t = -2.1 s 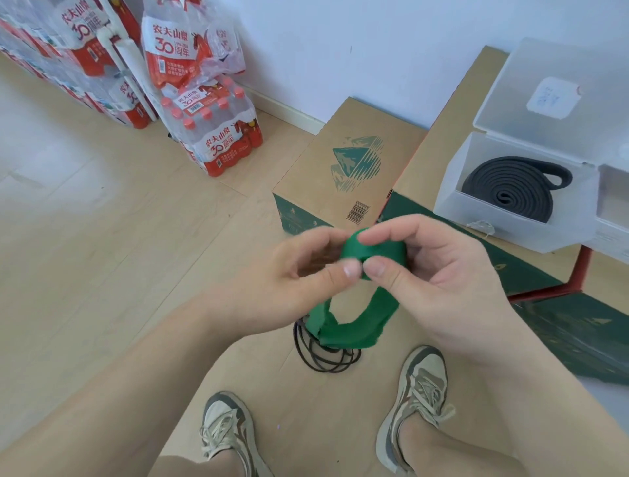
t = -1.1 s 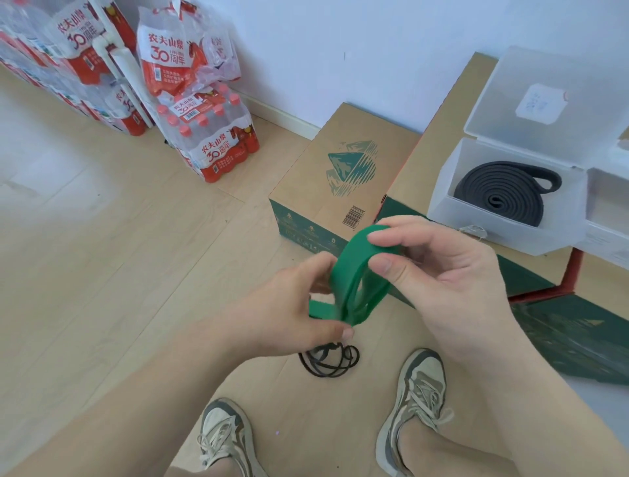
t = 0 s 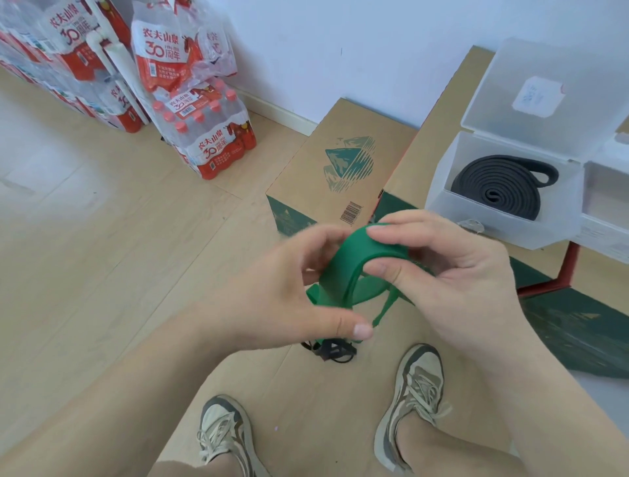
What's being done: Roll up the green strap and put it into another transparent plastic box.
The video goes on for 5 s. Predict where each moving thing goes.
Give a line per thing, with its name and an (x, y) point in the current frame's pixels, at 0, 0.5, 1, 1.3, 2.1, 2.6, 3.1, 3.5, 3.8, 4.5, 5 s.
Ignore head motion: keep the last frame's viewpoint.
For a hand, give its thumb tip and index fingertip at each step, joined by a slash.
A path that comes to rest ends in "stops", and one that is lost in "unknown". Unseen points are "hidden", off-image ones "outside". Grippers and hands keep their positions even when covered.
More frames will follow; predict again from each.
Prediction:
green elastic strap: (350, 264) (349, 212) (360, 252) (375, 238) (374, 242) (362, 235) (360, 270) (389, 265) (391, 274) (374, 260) (372, 250)
thin loose black elastic band: (332, 350) (330, 318) (333, 351) (337, 315) (359, 328) (320, 333) (329, 332) (376, 317) (380, 329) (331, 299) (360, 305)
left hand: (369, 325)/(362, 243) (321, 251)/(323, 198) (360, 278)/(358, 216) (349, 289)/(349, 267) (376, 269)/(361, 224) (363, 264)/(365, 231) (361, 286)/(365, 260) (359, 300)/(371, 264) (341, 286)/(351, 274) (313, 255)/(318, 236) (341, 295)/(363, 243)
right hand: (371, 265)/(378, 236) (398, 269)/(411, 208) (377, 248)/(376, 226) (421, 224)/(420, 202) (384, 252)/(383, 225) (400, 249)/(407, 223) (371, 300)/(361, 243) (418, 239)/(407, 222) (437, 251)/(417, 236) (418, 246)/(403, 235) (398, 233)/(390, 218)

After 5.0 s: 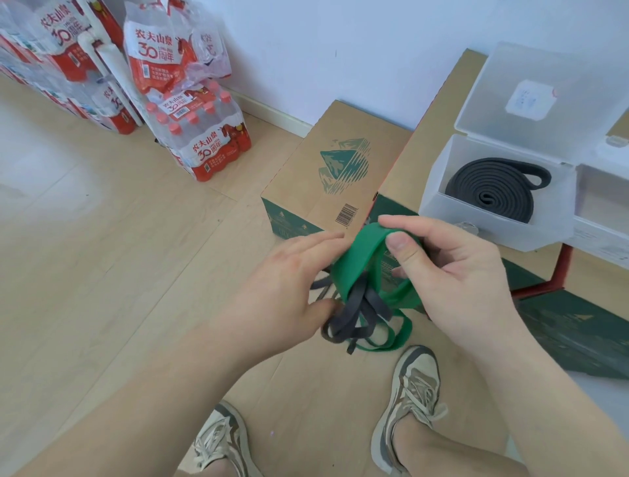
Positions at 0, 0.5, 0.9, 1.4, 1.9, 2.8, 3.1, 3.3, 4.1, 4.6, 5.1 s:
green elastic strap: (366, 254) (357, 291) (372, 310) (370, 328) (352, 291) (365, 306) (376, 307) (365, 314) (366, 326) (362, 290) (331, 276)
thin loose black elastic band: (354, 310) (347, 308) (340, 333) (323, 319) (323, 254) (347, 343) (320, 306) (321, 307) (296, 279) (302, 339) (302, 339)
left hand: (336, 299)/(357, 246) (351, 302)/(354, 281) (324, 328)/(344, 298) (318, 307)/(340, 300) (299, 221)/(310, 203) (330, 315)/(368, 270) (327, 305)/(341, 281) (316, 319)/(343, 300) (283, 274)/(298, 259) (341, 295)/(348, 267) (332, 263)/(325, 235)
right hand: (393, 236)/(384, 222) (369, 299)/(353, 265) (386, 323)/(372, 284) (370, 312)/(370, 305) (363, 292)/(354, 286) (385, 285)/(375, 290) (371, 320)/(362, 288) (376, 306)/(363, 278) (367, 308)/(367, 299) (376, 264)/(379, 256) (339, 291)/(341, 242)

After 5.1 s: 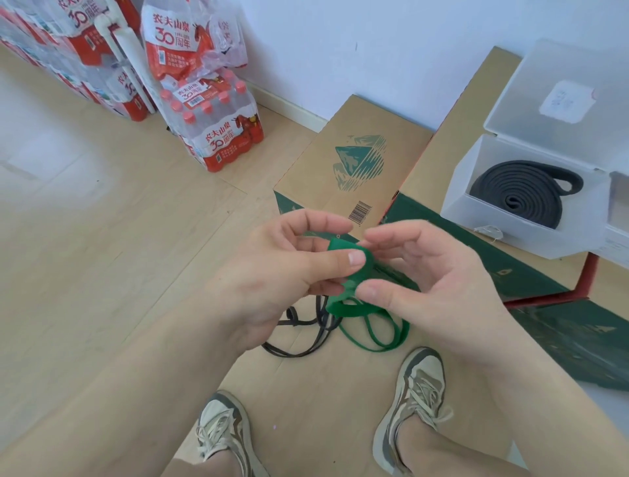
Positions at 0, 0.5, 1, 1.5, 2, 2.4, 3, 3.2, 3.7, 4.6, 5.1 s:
green elastic strap: (356, 275) (382, 268) (374, 252) (377, 256) (373, 255) (374, 256) (373, 252) (377, 254) (369, 260) (380, 245) (372, 261)
left hand: (357, 262)/(349, 233) (360, 257)/(379, 228) (356, 245)/(362, 242) (354, 248)/(369, 238) (351, 248)/(371, 235) (357, 253)/(359, 251) (363, 252)/(350, 260) (366, 258)/(361, 264) (351, 255)/(366, 225) (359, 255)/(367, 243) (362, 258)/(371, 234)
right hand: (364, 291)/(368, 241) (391, 255)/(387, 234) (377, 262)/(386, 260) (384, 255)/(392, 265) (385, 259)/(388, 265) (379, 256)/(385, 262) (379, 260)/(380, 254) (382, 256)/(387, 258) (378, 262)/(380, 266) (386, 256)/(393, 254) (377, 260)/(379, 248)

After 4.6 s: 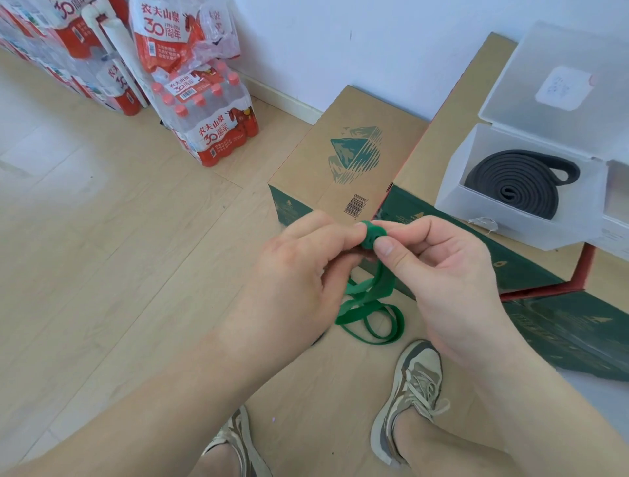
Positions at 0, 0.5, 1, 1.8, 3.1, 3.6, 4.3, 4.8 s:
green elastic strap: (371, 238) (363, 255) (367, 244) (369, 229) (388, 287) (378, 254) (382, 225) (387, 221)
left hand: (350, 249)/(357, 237) (353, 252)/(362, 227) (362, 267)/(350, 254) (357, 251)/(349, 225) (382, 319)/(387, 262) (377, 280)/(378, 231) (387, 253)/(359, 213) (380, 242)/(367, 209)
right hand: (377, 250)/(384, 247) (367, 254)/(370, 242) (373, 257)/(371, 233) (378, 246)/(371, 219) (409, 309)/(411, 275) (406, 271)/(375, 249) (401, 250)/(404, 214) (406, 251)/(424, 215)

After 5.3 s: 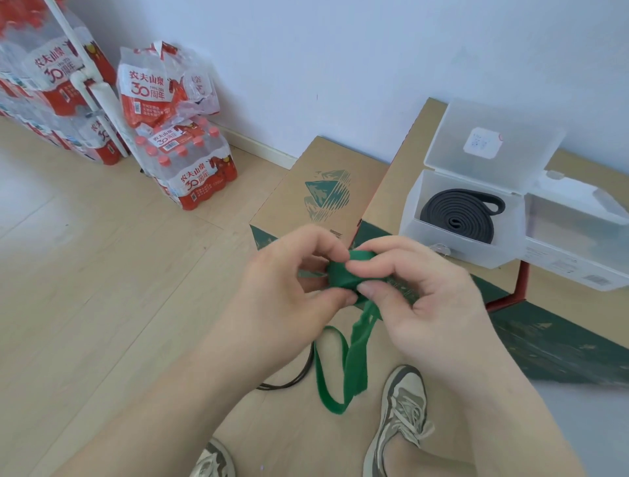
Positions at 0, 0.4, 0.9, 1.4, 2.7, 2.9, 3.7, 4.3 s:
green elastic strap: (351, 272) (358, 256) (360, 252) (349, 273) (356, 255) (359, 244) (356, 254) (348, 275)
left hand: (348, 294)/(348, 263) (363, 281)/(342, 239) (355, 276)/(339, 239) (349, 290)/(364, 243) (345, 276)/(345, 231) (346, 261)/(327, 211) (346, 263)/(333, 230) (349, 283)/(361, 244)
right hand: (365, 287)/(353, 278) (375, 268)/(371, 244) (367, 276)/(376, 238) (359, 290)/(352, 275) (371, 274)/(377, 245) (391, 264)/(393, 228) (386, 268)/(387, 231) (364, 286)/(353, 272)

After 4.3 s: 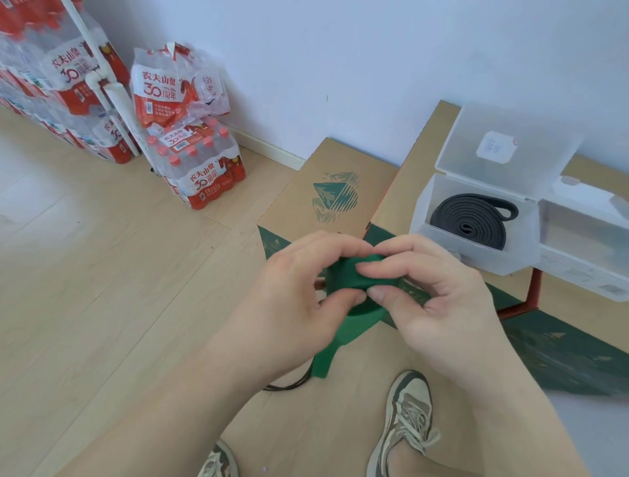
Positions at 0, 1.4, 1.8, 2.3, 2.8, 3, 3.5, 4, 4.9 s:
green elastic strap: (358, 280) (373, 260) (366, 256) (375, 272) (373, 247) (367, 269) (369, 244) (361, 268) (379, 265)
left hand: (358, 289)/(372, 249) (347, 275)/(358, 219) (350, 271)/(354, 225) (363, 282)/(366, 237) (353, 262)/(338, 220) (354, 282)/(367, 237) (345, 249)/(335, 206) (341, 273)/(359, 228) (352, 264)/(354, 230)
right hand: (374, 292)/(362, 278) (398, 274)/(389, 238) (396, 275)/(404, 238) (400, 272)/(374, 263) (402, 265)/(402, 218) (398, 278)/(370, 255) (400, 263)/(398, 215) (379, 277)/(369, 247) (404, 266)/(415, 234)

